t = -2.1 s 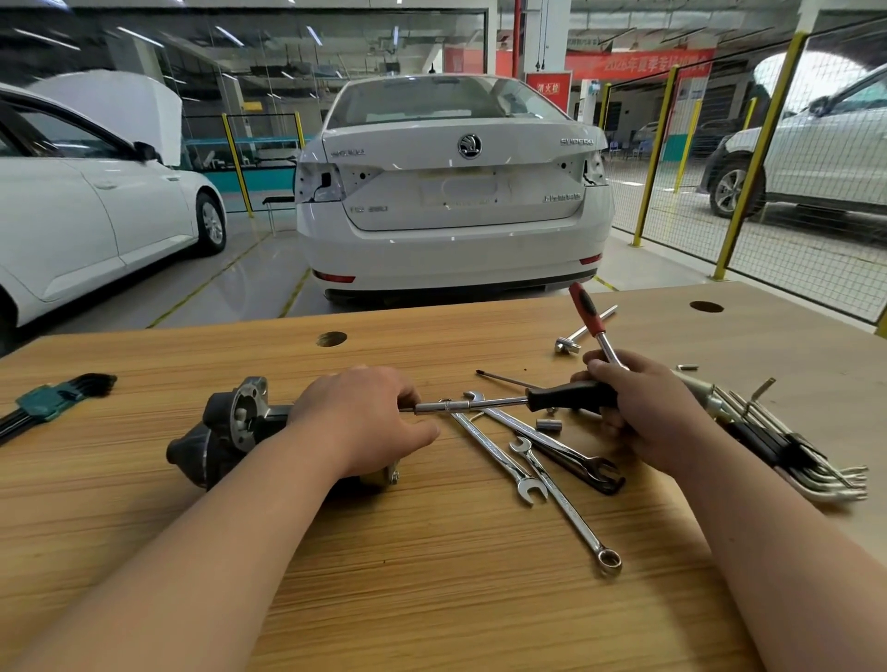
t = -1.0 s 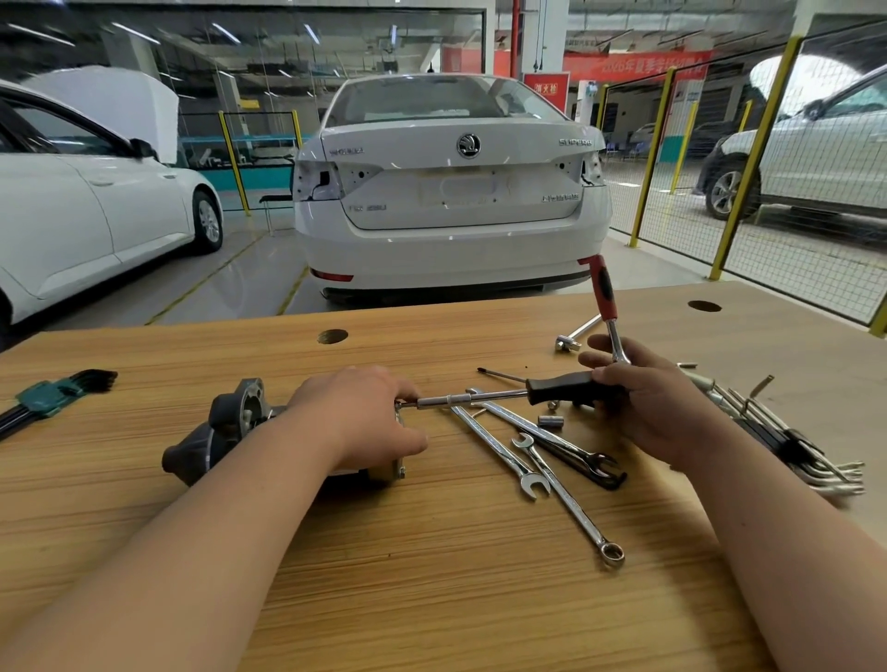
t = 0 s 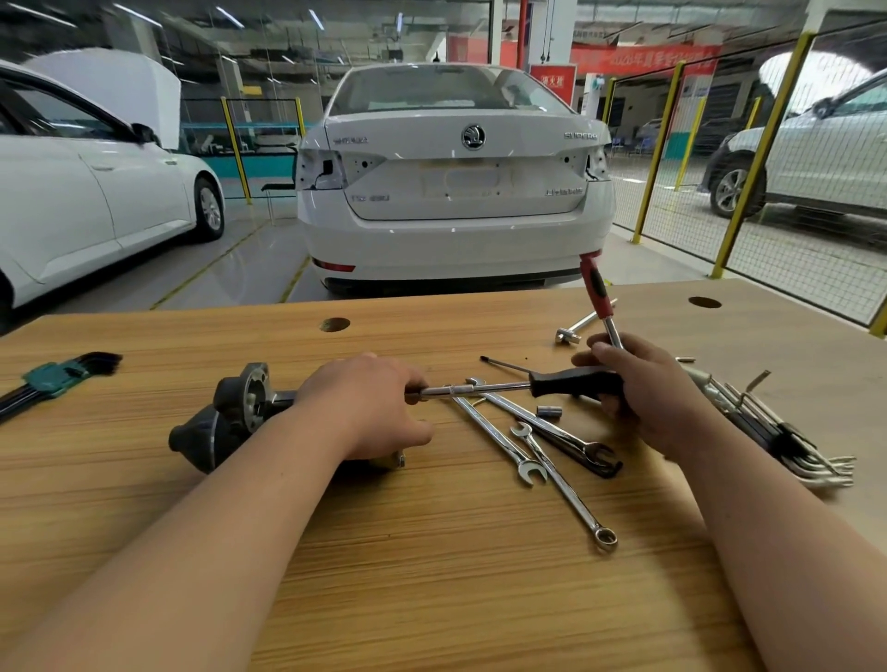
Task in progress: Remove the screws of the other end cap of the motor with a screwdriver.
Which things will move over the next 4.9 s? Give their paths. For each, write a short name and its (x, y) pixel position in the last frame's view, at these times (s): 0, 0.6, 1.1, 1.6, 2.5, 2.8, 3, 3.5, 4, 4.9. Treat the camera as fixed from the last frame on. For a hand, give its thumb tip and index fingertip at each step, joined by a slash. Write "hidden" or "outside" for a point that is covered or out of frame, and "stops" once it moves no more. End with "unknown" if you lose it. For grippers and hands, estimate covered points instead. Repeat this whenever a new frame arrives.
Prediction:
right hand: (593, 347)/(583, 342) (589, 358)/(581, 340) (589, 364)/(584, 346) (591, 348)/(581, 356) (592, 349)/(583, 352) (591, 369)/(586, 339) (596, 365)/(587, 333) (594, 349)/(585, 351) (595, 376)/(587, 337) (596, 375)/(588, 339)

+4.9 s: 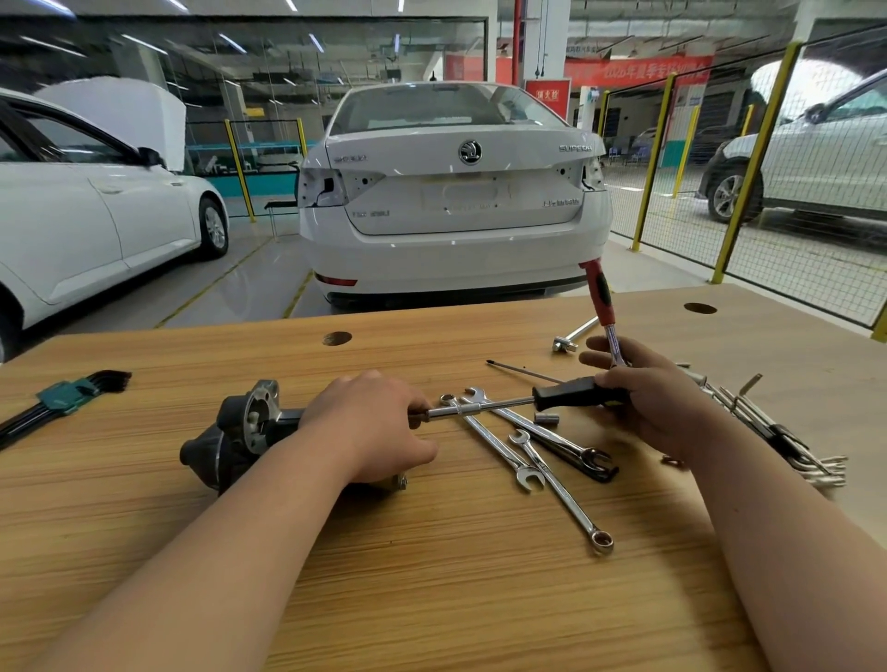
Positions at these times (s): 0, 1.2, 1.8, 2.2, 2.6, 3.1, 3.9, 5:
right hand: (591, 382)/(582, 346) (596, 396)/(585, 351) (594, 383)/(585, 364) (608, 390)/(590, 337) (613, 360)/(598, 350) (615, 355)/(595, 385) (603, 397)/(590, 356) (600, 394)/(592, 338)

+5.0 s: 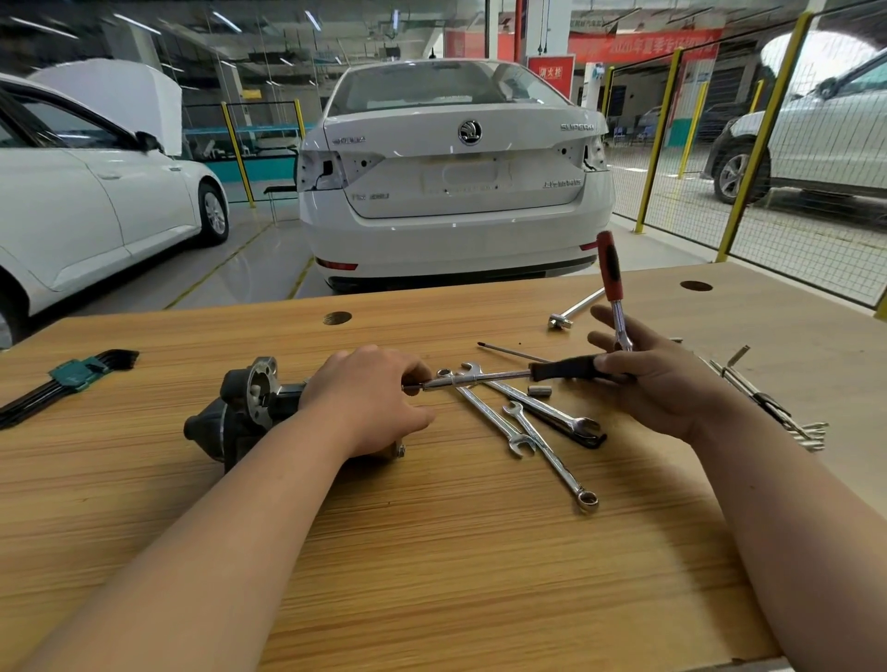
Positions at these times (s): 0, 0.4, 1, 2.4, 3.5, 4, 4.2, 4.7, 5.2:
grey and black starter motor: (290, 412) (290, 413) (292, 411) (293, 413) (293, 412) (293, 412) (293, 412) (298, 412) (309, 422)
long thin motor screw: hidden hidden hidden hidden hidden hidden hidden (410, 385) (431, 385)
left hand: (436, 406)/(432, 372) (439, 404)/(433, 370) (436, 407)/(423, 366) (440, 400)/(425, 370) (442, 402)/(427, 368) (443, 400)/(426, 370) (443, 402)/(427, 368) (423, 400)/(416, 397) (420, 385)/(421, 398)
right hand: (591, 366)/(584, 312) (596, 319)/(578, 348) (586, 358)/(577, 336) (593, 324)/(584, 335) (592, 340)/(578, 338) (585, 365)/(579, 334) (585, 364)/(576, 336) (583, 366)/(578, 331) (600, 347)/(593, 334)

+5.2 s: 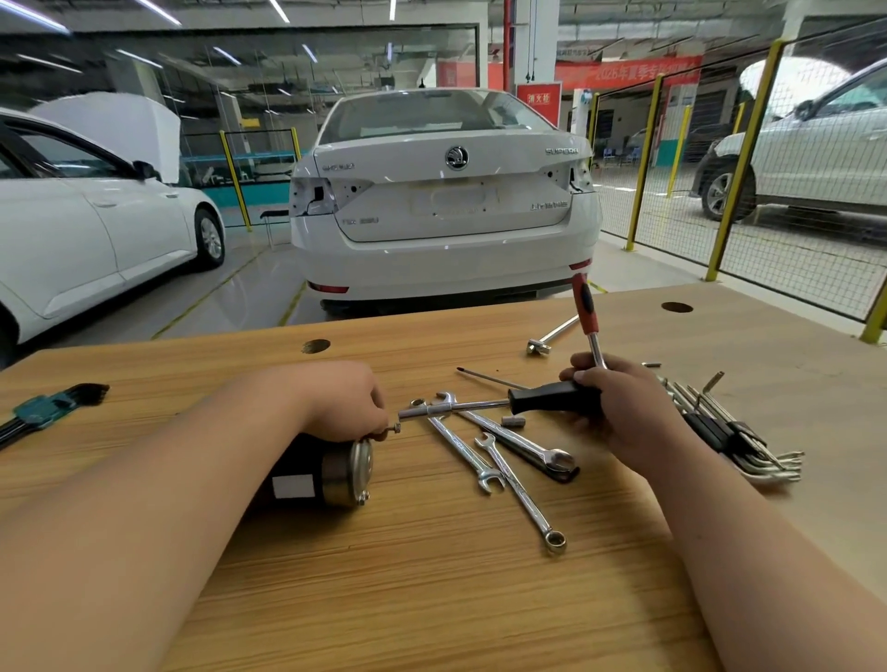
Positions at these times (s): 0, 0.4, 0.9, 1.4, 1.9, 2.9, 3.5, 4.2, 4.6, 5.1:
grey and black starter motor: (270, 468) (270, 468) (270, 468) (270, 468) (270, 468) (262, 427) (252, 440) (250, 440) (242, 449) (227, 457)
black socket screwdriver with red-handled ratchet: (542, 398) (552, 381) (567, 338) (557, 352) (549, 372) (522, 407) (523, 415) (523, 422) (521, 428) (515, 435)
long thin motor screw: (387, 425) (395, 428) (534, 429) (583, 432) (541, 441) stops
left hand: (387, 419)/(389, 432) (403, 418)/(401, 430) (481, 357)/(494, 367) (535, 388)/(542, 392) (436, 415)/(430, 385) (392, 470)/(380, 370) (390, 467)/(378, 385) (396, 470)/(379, 387) (396, 466)/(374, 390) (393, 474)/(367, 398)
right hand: (573, 376)/(566, 363) (588, 364)/(582, 351) (596, 343)/(595, 349) (591, 346)/(594, 342) (584, 358)/(579, 349) (553, 383)/(546, 376) (550, 391)/(541, 386) (547, 401)/(538, 402) (538, 392)/(541, 430) (537, 387)/(538, 426)

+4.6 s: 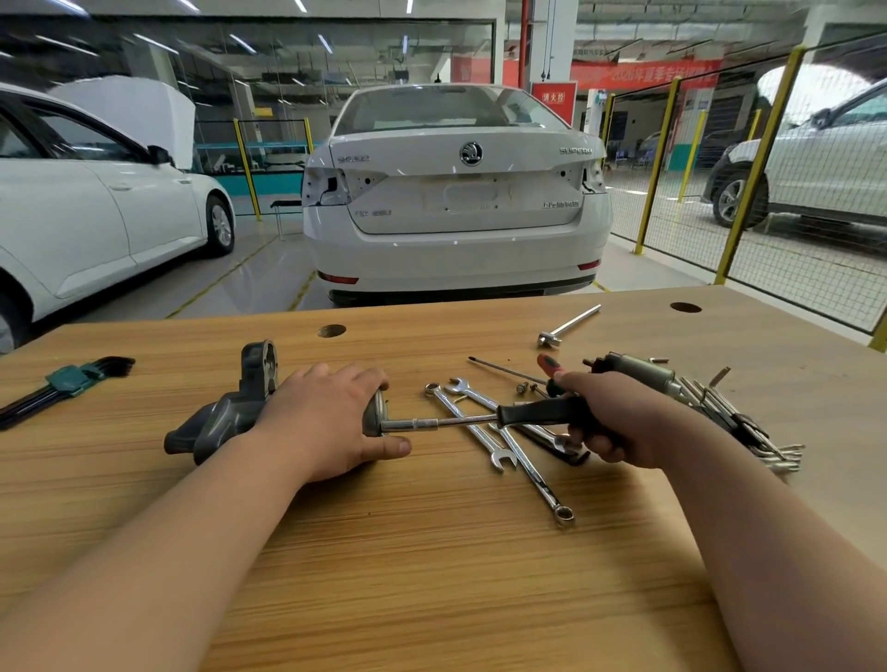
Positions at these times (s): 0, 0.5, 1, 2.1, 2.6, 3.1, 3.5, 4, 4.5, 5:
right hand: (550, 379)/(551, 416) (549, 374)/(548, 412) (563, 363)/(562, 388) (569, 397)/(553, 400) (568, 392)/(552, 382) (564, 400)/(555, 380) (573, 372)/(563, 412) (576, 405)/(559, 375) (568, 387)/(554, 392) (553, 382)/(549, 400)

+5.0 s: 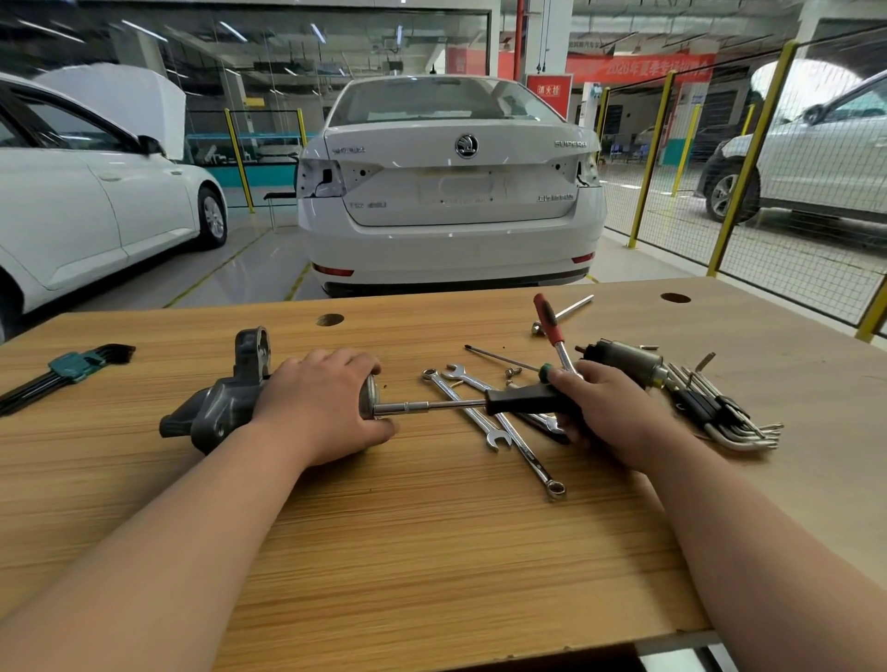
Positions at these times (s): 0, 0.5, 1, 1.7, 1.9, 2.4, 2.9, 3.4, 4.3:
black socket screwdriver with red-handled ratchet: (521, 399) (516, 389) (516, 398) (511, 384) (515, 395) (513, 399) (515, 407) stops
left hand: (406, 421)/(385, 357) (394, 415)/(373, 348) (392, 416)/(379, 357) (388, 419)/(379, 361) (387, 422)/(378, 362) (387, 422)/(378, 362) (401, 417)/(376, 361) stops
right hand: (547, 366)/(542, 384) (540, 381)/(534, 356) (546, 352)/(535, 379) (537, 388)/(517, 381) (547, 349)/(531, 383) (536, 405)/(527, 373) (537, 376)/(531, 384) (534, 403)/(527, 372) (537, 378)/(527, 376)

